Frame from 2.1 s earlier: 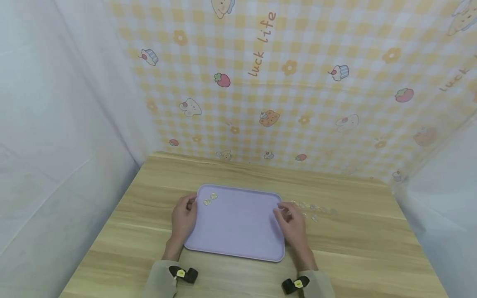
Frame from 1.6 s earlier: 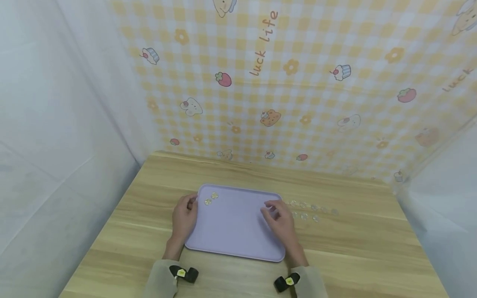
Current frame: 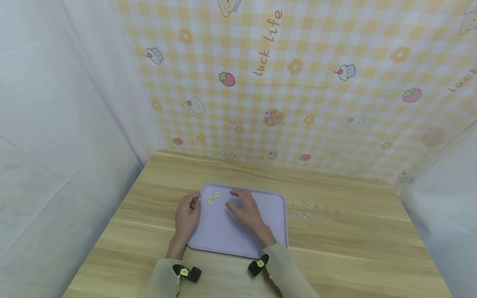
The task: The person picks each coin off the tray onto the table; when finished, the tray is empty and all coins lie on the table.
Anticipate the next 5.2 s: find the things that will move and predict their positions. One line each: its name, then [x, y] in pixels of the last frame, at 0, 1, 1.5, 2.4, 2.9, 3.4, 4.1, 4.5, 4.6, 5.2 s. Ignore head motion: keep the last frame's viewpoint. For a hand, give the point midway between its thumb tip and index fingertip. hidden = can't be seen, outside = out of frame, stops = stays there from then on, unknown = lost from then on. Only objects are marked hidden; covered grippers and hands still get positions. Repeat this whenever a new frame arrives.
right hand: [225, 199] [214, 196] [213, 197] [215, 199] [215, 198] [213, 197] [215, 201] [216, 201] [215, 201] [216, 206]

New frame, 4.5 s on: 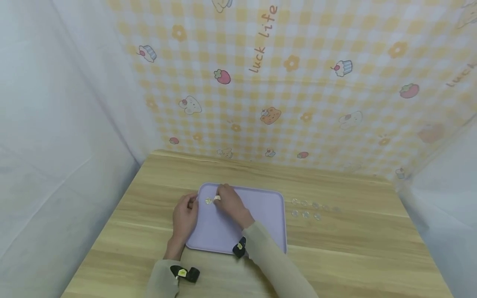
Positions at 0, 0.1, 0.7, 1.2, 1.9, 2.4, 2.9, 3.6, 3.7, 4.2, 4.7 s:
gold coin: [217, 198] [217, 198] [216, 200] hidden hidden hidden hidden hidden hidden [235, 200] [240, 199]
right hand: [213, 201] [213, 201] [213, 206] [215, 207] [216, 206] [217, 207] [220, 209] [223, 203] [224, 202] [230, 201] [236, 200]

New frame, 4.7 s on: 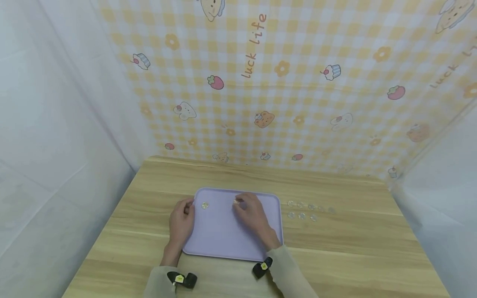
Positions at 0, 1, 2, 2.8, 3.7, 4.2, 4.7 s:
gold coin: [236, 202] [252, 201] [268, 200] [289, 202] [315, 212] [323, 215] [322, 216]
right hand: [232, 203] [248, 202] [265, 202] [287, 206] [315, 214] [323, 218] [320, 221]

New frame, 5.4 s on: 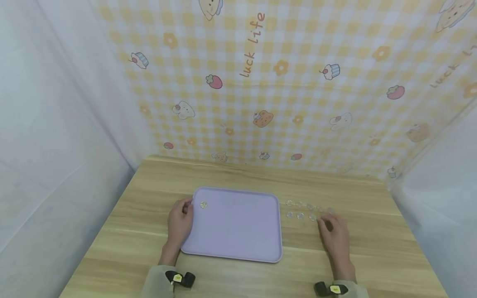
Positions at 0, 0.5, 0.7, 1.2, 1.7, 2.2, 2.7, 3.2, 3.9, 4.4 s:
right hand: [319, 222] [320, 220] [321, 219] [325, 216] [327, 216] [326, 216] [312, 215] [298, 210] [286, 208] [276, 208]

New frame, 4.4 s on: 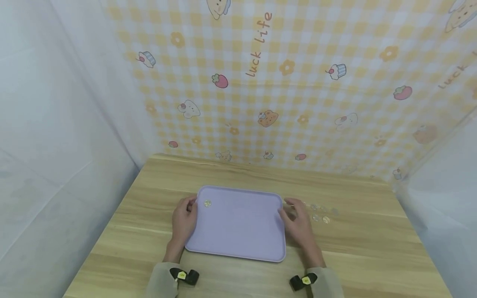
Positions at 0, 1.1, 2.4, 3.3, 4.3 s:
right hand: [280, 207] [252, 205] [213, 198] [205, 202] [204, 204]

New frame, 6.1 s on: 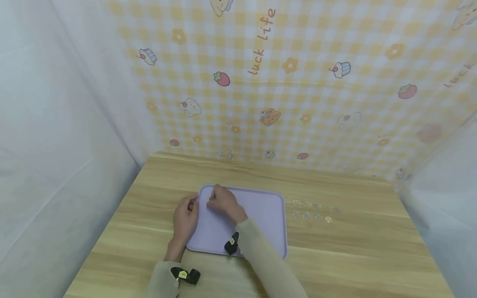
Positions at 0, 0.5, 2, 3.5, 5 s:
gold coin: [210, 199] hidden hidden [224, 192] [243, 189]
right hand: [209, 203] [209, 201] [211, 204] [221, 194] [239, 191]

